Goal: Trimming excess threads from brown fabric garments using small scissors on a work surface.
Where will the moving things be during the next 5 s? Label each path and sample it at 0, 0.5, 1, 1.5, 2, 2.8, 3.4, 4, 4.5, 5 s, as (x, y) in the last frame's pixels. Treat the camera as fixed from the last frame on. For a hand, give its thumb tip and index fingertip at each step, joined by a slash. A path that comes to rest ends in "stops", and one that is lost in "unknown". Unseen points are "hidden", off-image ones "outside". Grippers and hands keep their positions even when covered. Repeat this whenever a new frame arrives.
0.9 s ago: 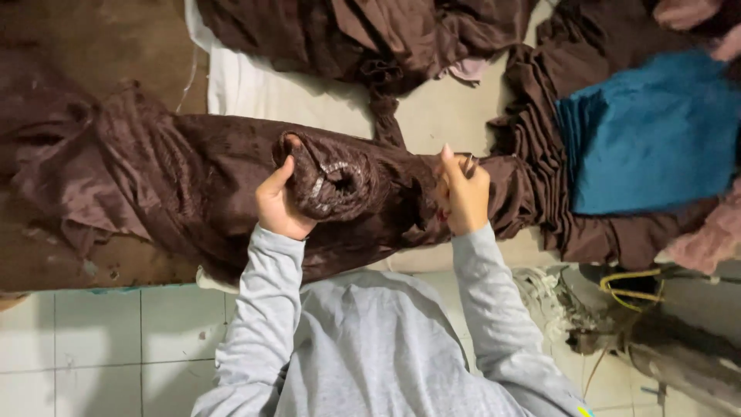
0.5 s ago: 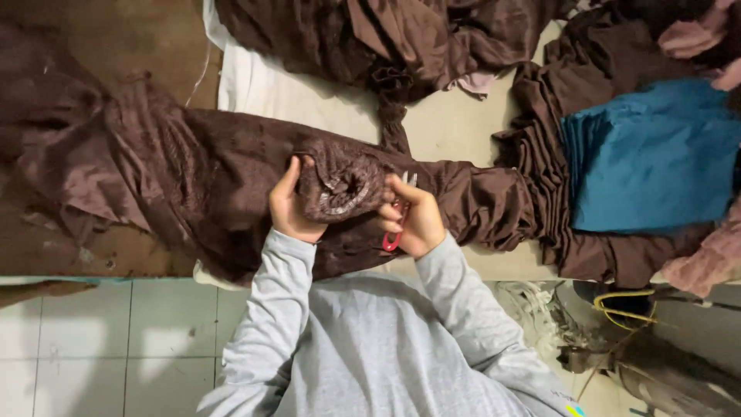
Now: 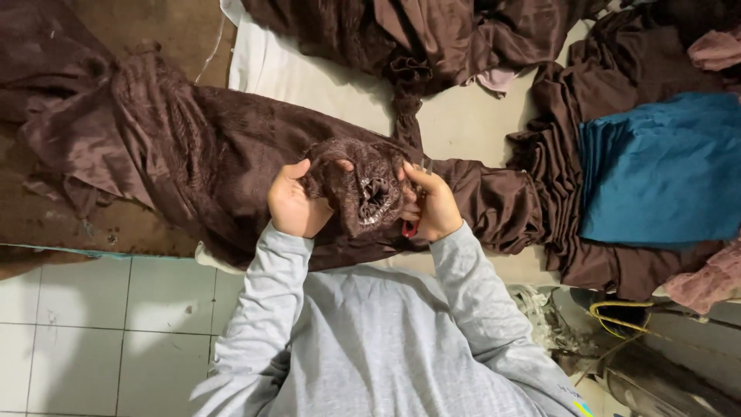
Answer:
brown satin garment with lace sleeves: (243, 174) (243, 168) (288, 185) (273, 175) (261, 156) (264, 179) (261, 178) (261, 177) (262, 182) (255, 181)
small red-handled thread scissors: (410, 215) (464, 179) (446, 137) (435, 114) (437, 137) (441, 197) (447, 190) (430, 195) (425, 202) (404, 234)
left hand: (302, 162)/(334, 152) (302, 181)/(339, 144) (115, 190)/(105, 188) (324, 173)/(322, 158) (370, 102)/(368, 104) (372, 196)/(368, 183) (338, 151)/(359, 171) (381, 182)/(364, 152) (353, 157)/(356, 150) (322, 160)/(319, 149)
right hand: (405, 161)/(401, 175) (446, 180)/(459, 141) (532, 187)/(533, 177) (415, 112)/(435, 107) (391, 160)/(388, 148) (430, 161)/(423, 164) (419, 187)/(431, 177) (418, 185)/(421, 189) (405, 185)/(404, 175) (424, 181)/(411, 181)

